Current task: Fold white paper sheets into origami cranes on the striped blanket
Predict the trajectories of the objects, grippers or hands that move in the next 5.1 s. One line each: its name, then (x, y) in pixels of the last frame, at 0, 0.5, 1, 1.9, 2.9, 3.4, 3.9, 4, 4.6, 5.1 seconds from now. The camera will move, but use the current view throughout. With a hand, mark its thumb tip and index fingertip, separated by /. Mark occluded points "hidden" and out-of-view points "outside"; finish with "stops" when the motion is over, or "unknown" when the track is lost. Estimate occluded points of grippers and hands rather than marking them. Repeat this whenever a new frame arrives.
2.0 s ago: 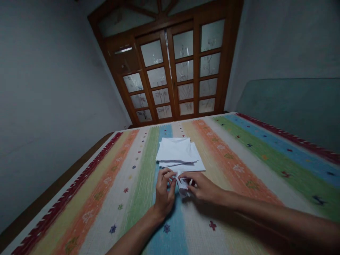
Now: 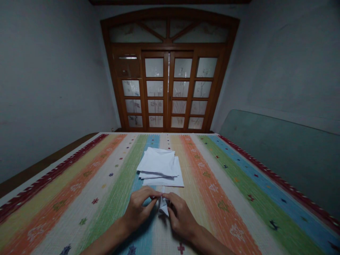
white origami crane: (163, 204) (163, 205) (162, 205) (170, 194) (208, 173) (208, 170) (207, 174) stops
left hand: (158, 197)/(162, 197) (160, 197)/(162, 201) (157, 197)/(160, 199) (157, 192)/(159, 195) (158, 194)/(159, 198) (150, 185)/(153, 187) (147, 184)/(151, 182) stops
right hand: (169, 211)/(160, 198) (168, 210)/(159, 199) (168, 211)/(157, 199) (172, 196)/(170, 184) (209, 174)/(206, 166) (211, 173)/(212, 162) (194, 184)/(185, 178) (187, 185)/(178, 181) (175, 180)/(169, 178) (176, 175)/(171, 173)

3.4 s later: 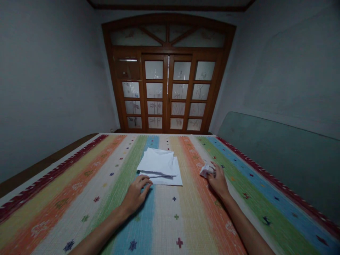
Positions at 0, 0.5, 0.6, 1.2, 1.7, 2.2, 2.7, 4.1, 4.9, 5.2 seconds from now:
creased white paper sheet: (157, 162) (157, 162) (157, 162) (156, 163) (156, 165) (159, 172) (164, 197) (161, 190) stops
left hand: (150, 184)/(153, 186) (147, 183)/(150, 181) (148, 184)/(151, 182) (148, 186)/(152, 184) (148, 185)/(152, 183) (141, 184)/(140, 174) (164, 208)/(168, 192) (156, 191)/(154, 176) (143, 187)/(151, 182) (143, 188)/(152, 182)
right hand: (209, 172)/(209, 162) (192, 183)/(184, 177) (186, 184)/(177, 180) (174, 180)/(168, 177) (175, 174)/(170, 172) (186, 186)/(181, 185) (183, 216)/(176, 215) (168, 189)/(169, 176) (176, 187)/(174, 178) (176, 188)/(175, 178)

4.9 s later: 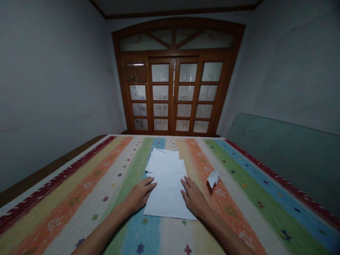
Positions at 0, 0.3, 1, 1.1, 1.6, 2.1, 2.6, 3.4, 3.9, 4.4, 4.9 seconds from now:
creased white paper sheet: (168, 193) (168, 193) (169, 194) (169, 193) (170, 188) (168, 181) (168, 184) (170, 183) (167, 188) (173, 198) (174, 195)
left hand: (150, 189)/(158, 184) (150, 190)/(158, 185) (145, 192)/(158, 187) (147, 190)/(157, 188) (150, 188)/(155, 188) (152, 186)/(151, 179) (151, 189)/(155, 187) (156, 190)/(161, 188) (163, 206)/(165, 210) (152, 209)/(169, 197) (148, 203)/(162, 200)
right hand: (183, 191)/(181, 181) (183, 192)/(181, 181) (192, 194)/(181, 182) (194, 196)/(181, 184) (187, 190)/(182, 189) (183, 187)/(182, 191) (185, 189)/(187, 193) (180, 193)/(175, 188) (186, 193)/(180, 176) (186, 196)/(184, 192) (188, 195)/(183, 191)

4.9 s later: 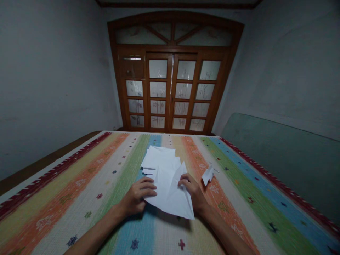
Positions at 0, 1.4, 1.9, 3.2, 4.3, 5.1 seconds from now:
creased white paper sheet: (169, 192) (163, 195) (161, 189) (168, 187) (164, 189) (162, 196)
left hand: (143, 200)/(157, 196) (152, 203)/(159, 203) (151, 191)/(155, 183) (158, 200)/(162, 193) (158, 185)/(158, 176) (156, 189)/(160, 188)
right hand: (183, 192)/(179, 188) (171, 200)/(166, 197) (171, 197)/(170, 199) (183, 184)/(180, 177) (177, 183)/(178, 175) (176, 199)/(166, 195)

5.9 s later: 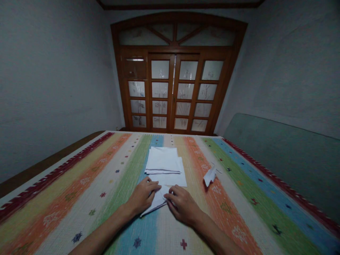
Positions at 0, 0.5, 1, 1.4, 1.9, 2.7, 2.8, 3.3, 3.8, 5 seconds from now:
creased white paper sheet: (160, 197) (160, 194) (167, 191) (165, 193) (167, 194) stops
left hand: (155, 191)/(163, 188) (154, 180)/(162, 183) (164, 192)/(160, 174) (161, 195)/(158, 175) (154, 198)/(165, 182) (154, 197)/(164, 196) (154, 197)/(164, 196) (156, 199)/(160, 197) (157, 195)/(160, 194) (156, 192)/(161, 185)
right hand: (168, 202)/(164, 199) (172, 195)/(166, 192) (174, 188)/(169, 184) (172, 190)/(167, 186) (178, 189)/(171, 183) (183, 192)/(174, 188) (182, 191)/(174, 189) (182, 198)/(172, 194) (176, 204)/(171, 193) (176, 189)/(174, 192)

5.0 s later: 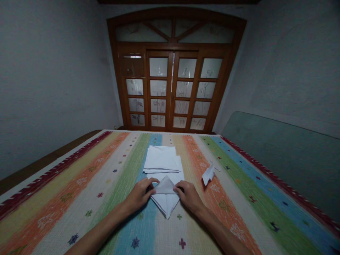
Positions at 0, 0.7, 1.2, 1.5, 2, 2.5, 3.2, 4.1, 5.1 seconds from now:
left hand: (154, 191)/(159, 184) (155, 195)/(158, 194) (154, 195)/(157, 192) (154, 195)/(157, 192) (160, 201)/(167, 195) (156, 198)/(164, 180) (156, 190)/(157, 190) (152, 189)/(159, 183) (159, 188)/(160, 178)
right hand: (175, 188)/(173, 191) (178, 195)/(172, 187) (178, 192)/(174, 187) (177, 192)/(172, 190) (176, 192)/(172, 192) (175, 196)/(170, 180) (175, 189)/(175, 193) (175, 190)/(169, 180) (173, 188)/(170, 176)

